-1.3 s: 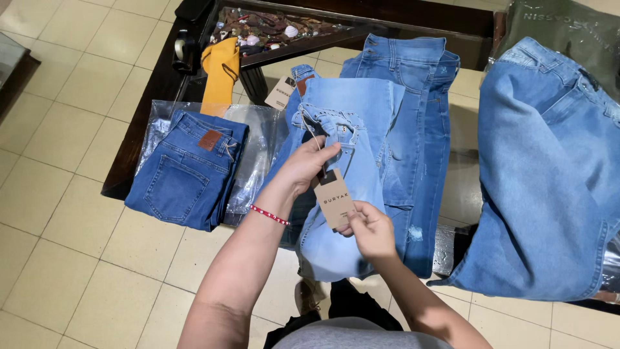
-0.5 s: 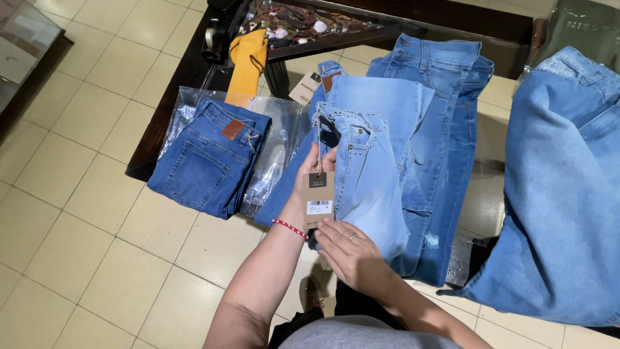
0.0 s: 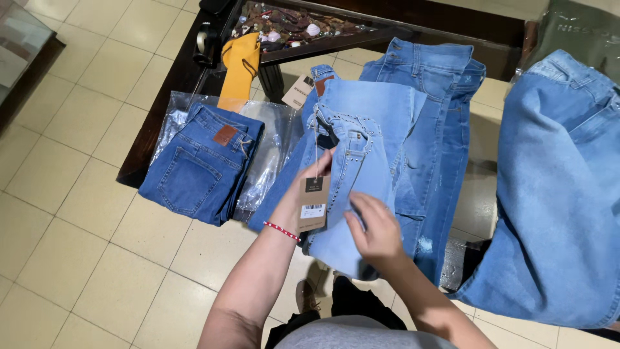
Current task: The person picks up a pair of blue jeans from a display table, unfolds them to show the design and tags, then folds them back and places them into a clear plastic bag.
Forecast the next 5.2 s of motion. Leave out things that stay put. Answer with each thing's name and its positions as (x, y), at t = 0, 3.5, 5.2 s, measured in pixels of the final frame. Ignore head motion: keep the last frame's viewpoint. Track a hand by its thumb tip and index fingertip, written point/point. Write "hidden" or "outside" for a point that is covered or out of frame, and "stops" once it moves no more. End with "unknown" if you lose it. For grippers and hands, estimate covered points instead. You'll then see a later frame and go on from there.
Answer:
light blue studded jeans: (351, 194) outside outside
left hand: (321, 163)/(338, 158) outside unknown
right hand: (347, 219)/(351, 202) outside outside

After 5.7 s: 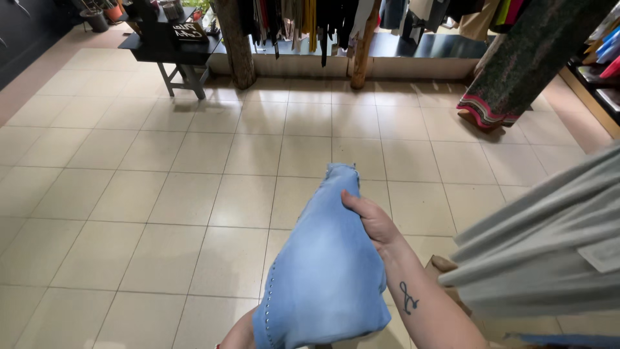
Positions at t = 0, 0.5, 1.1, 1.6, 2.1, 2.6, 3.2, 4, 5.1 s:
light blue studded jeans: (325, 267) (258, 135) (248, 81) (258, 33) (263, 25) (265, 7) outside (265, 5) outside
right hand: (341, 199)/(329, 203) (249, 126)/(250, 138) (286, 85)/(285, 85) (278, 39)/(289, 43) (281, 39)/(285, 40) (297, 29)/(296, 30) outside outside outside

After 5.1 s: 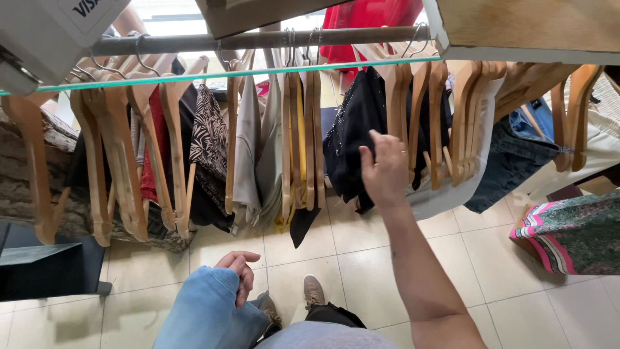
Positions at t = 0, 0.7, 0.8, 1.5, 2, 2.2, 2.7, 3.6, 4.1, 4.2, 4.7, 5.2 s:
light blue studded jeans: (208, 312) (210, 302) (211, 301) (220, 290) (224, 286) (226, 287) (242, 280) (281, 310) outside outside outside outside
wooden hanger with black buttoned garment: (391, 111) (366, 113) (355, 113) (350, 129) (350, 129) (350, 129) (350, 129) (350, 129) (350, 129) (350, 129) (350, 129) hidden
wooden hanger with black garment: (403, 116) (403, 116) (403, 116) (376, 112) (365, 129) (365, 129) (365, 129) (365, 129) (365, 129) (365, 129) (365, 129) hidden
wooden hanger with black studded garment: (417, 116) (417, 116) (417, 116) (417, 116) (417, 116) (417, 116) (390, 119) (390, 128) (390, 128) (390, 128) (390, 128) hidden
left hand: (241, 267)/(260, 266) (242, 261)/(262, 264) (242, 261)/(263, 264) (257, 252)/(272, 260) (259, 250)/(276, 256) (258, 255)/(276, 255) (278, 246)/(293, 250) outside/(360, 317) outside outside outside outside
right hand: (362, 152)/(372, 138) (353, 156)/(366, 157) (345, 159)/(357, 158) (369, 161)/(380, 139) (378, 155)/(381, 146) (425, 152)/(425, 146) (377, 169)/(388, 150) (324, 332)/(324, 325) outside outside outside outside

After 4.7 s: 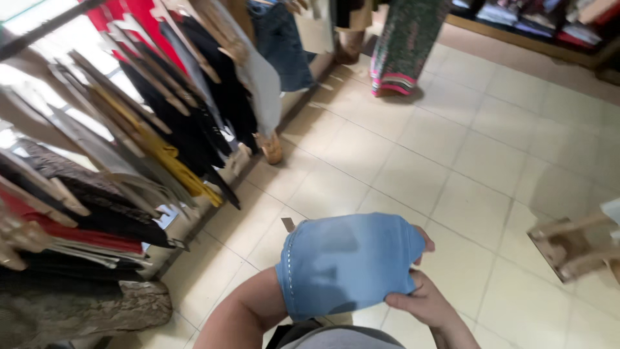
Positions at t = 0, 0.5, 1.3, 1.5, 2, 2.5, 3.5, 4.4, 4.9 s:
light blue studded jeans: (349, 264) outside outside outside outside outside hidden hidden hidden
left hand: (369, 251)/(408, 236) (496, 348)/outside outside outside outside outside unknown
right hand: (388, 302)/(405, 304) outside outside outside outside unknown

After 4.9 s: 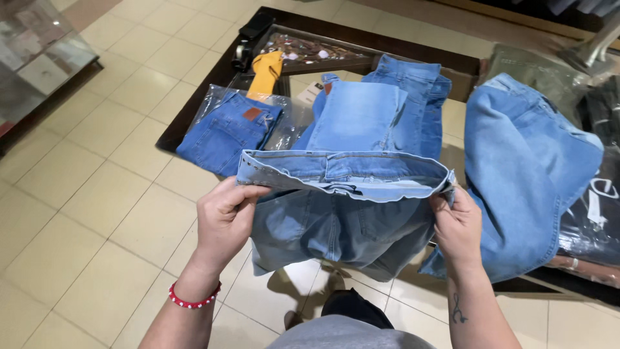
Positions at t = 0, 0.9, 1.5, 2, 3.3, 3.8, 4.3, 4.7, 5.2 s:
light blue studded jeans: (341, 213) (341, 162) (330, 165) (330, 165) (337, 158) (340, 163) (334, 165) (335, 151) (306, 156)
left hand: (252, 197)/(266, 197) (300, 129)/(299, 121) (337, 157)/(337, 151) (350, 156)/(352, 152) (356, 148)/(356, 150) (332, 140)/(329, 137) (293, 132)/(285, 141) (286, 121)/(290, 137) (247, 155)/(254, 177)
right hand: (434, 194)/(428, 193) (391, 132)/(410, 110) (372, 166)/(371, 161) (366, 161)/(368, 154) (384, 120)/(383, 115) (374, 144)/(371, 147) (379, 152)/(386, 151) (393, 137)/(388, 137) (380, 160)/(373, 155)

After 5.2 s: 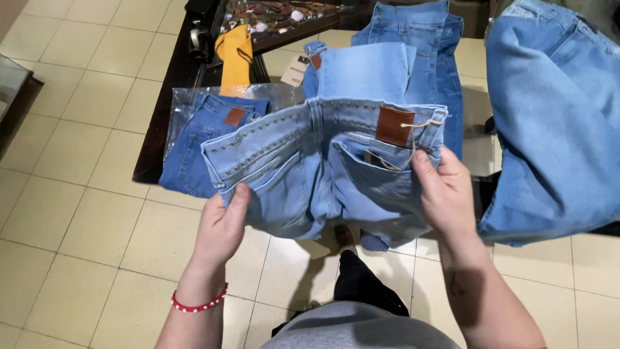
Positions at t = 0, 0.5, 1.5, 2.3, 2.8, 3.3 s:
light blue studded jeans: (325, 174) (258, 257) (355, 319) outside (326, 341) (346, 292)
left hand: (250, 188)/(265, 211) (292, 332)/(289, 300) (220, 313)/(255, 278) outside/(260, 341) outside/(242, 326) (254, 279)/(274, 269)
right hand: (418, 157)/(408, 151) (271, 325)/(271, 273) (464, 250)/(522, 224) (498, 224)/(482, 256) (437, 305)/(408, 255) (421, 226)/(394, 232)

